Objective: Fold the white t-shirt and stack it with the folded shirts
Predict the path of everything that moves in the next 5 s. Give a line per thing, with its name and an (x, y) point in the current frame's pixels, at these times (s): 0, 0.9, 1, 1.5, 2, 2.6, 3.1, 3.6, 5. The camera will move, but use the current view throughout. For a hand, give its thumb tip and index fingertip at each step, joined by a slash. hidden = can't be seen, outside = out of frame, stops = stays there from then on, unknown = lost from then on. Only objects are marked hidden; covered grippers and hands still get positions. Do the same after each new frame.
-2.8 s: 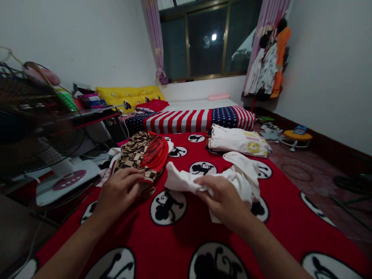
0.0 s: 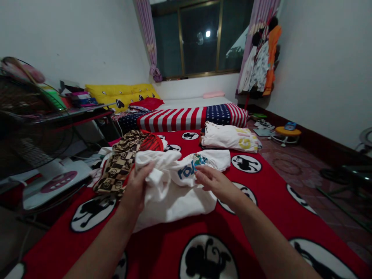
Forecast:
white t-shirt: (177, 184) (205, 203) (206, 206) (206, 207) (197, 187) (198, 203) (187, 192) (210, 222) (206, 204)
left hand: (165, 171)/(169, 166) (185, 260)/(183, 248) (193, 273)/(192, 268) (199, 190)/(203, 179) (160, 134)/(155, 126) (188, 207)/(183, 211) (133, 178)/(138, 168) (136, 202)/(137, 212) unknown
right hand: (194, 174)/(192, 171) (215, 196)/(207, 190) (218, 197)/(206, 189) (230, 192)/(221, 189) (244, 154)/(246, 140) (218, 201)/(216, 188) (250, 156)/(246, 150) (284, 142)/(274, 133) (240, 152)/(252, 139)

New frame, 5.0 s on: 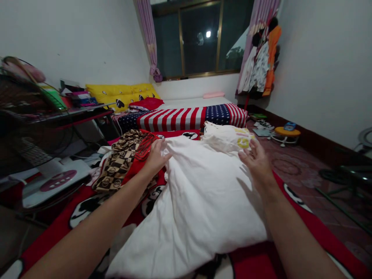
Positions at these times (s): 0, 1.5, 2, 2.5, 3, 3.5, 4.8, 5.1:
white t-shirt: (203, 201) (202, 194) (200, 212) (204, 229) (216, 213) (219, 214) (201, 203) (201, 203)
right hand: (237, 151)/(250, 138) (257, 218)/(252, 204) (314, 213)/(310, 199) (297, 224)/(297, 225) (250, 179)/(253, 177) (288, 170)/(290, 169) (185, 169)/(186, 170) (185, 169)/(186, 170)

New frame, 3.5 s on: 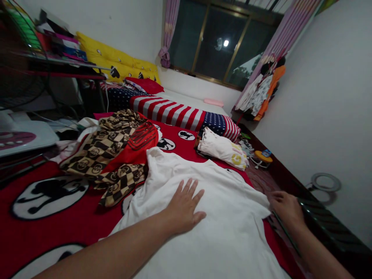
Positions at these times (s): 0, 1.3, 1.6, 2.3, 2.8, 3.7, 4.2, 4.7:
white t-shirt: (203, 225) (190, 211) (190, 211) (190, 211) (190, 211) (205, 214) (196, 215) (189, 212)
brown checkered and red garment: (113, 151) (113, 151) (119, 145) (139, 131) (140, 135) stops
left hand: (207, 214)/(205, 191) (151, 143)/(154, 143) (116, 207)/(135, 166) (166, 142)/(164, 134) (151, 166)/(152, 161) (181, 192)/(182, 187) (158, 172)/(154, 172) (132, 154)/(133, 148)
right hand: (271, 195)/(271, 195) (182, 172)/(182, 172) (182, 172)/(181, 172) (182, 171)/(181, 172) (181, 172)/(180, 173) (199, 170)/(196, 165) (195, 168)/(194, 160) (203, 161)/(204, 159)

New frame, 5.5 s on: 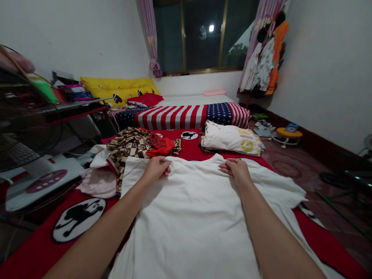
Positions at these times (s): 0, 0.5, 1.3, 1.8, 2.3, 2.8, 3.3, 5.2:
white t-shirt: (203, 217) (203, 215) (209, 215) (209, 215) (218, 215) (218, 214) (214, 210) (206, 235)
left hand: (171, 163)/(171, 164) (168, 155)/(167, 157) (195, 170)/(190, 155) (198, 175)/(191, 162) unknown
right hand: (225, 161)/(227, 156) (229, 157)/(230, 154) (214, 161)/(219, 151) (217, 160)/(220, 156) (245, 166)/(250, 164) (257, 164)/(264, 165) (227, 159)/(229, 154) unknown

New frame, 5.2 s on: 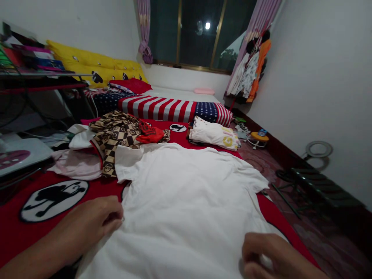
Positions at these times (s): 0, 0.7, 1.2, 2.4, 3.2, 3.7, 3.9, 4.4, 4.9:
white t-shirt: (189, 209) (190, 200) (190, 200) (188, 208) (185, 208) (186, 201) (186, 201) (184, 195) (186, 196)
left hand: (123, 218)/(123, 221) (158, 190)/(157, 169) (177, 162)/(178, 156) (135, 198)/(140, 191) (104, 232)/(102, 231) (141, 178)/(144, 164) (143, 168)/(146, 165) (119, 164)/(120, 162) (117, 164)/(119, 161)

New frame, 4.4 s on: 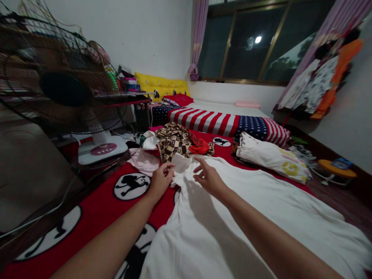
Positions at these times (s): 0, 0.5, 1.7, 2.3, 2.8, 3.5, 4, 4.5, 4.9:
white t-shirt: (232, 221) (233, 222) (262, 234) (276, 242) (273, 235) (271, 222) (275, 228) (281, 255) (273, 255)
left hand: (175, 169)/(174, 167) (174, 169)/(175, 166) (182, 222)/(184, 219) unknown
right hand: (196, 177)/(193, 159) (215, 157)/(214, 157) (232, 165)/(232, 164) (260, 183)/(263, 183) (262, 186)/(258, 175) (221, 164)/(222, 157) (219, 165)/(220, 156) (273, 241)/(259, 224) outside

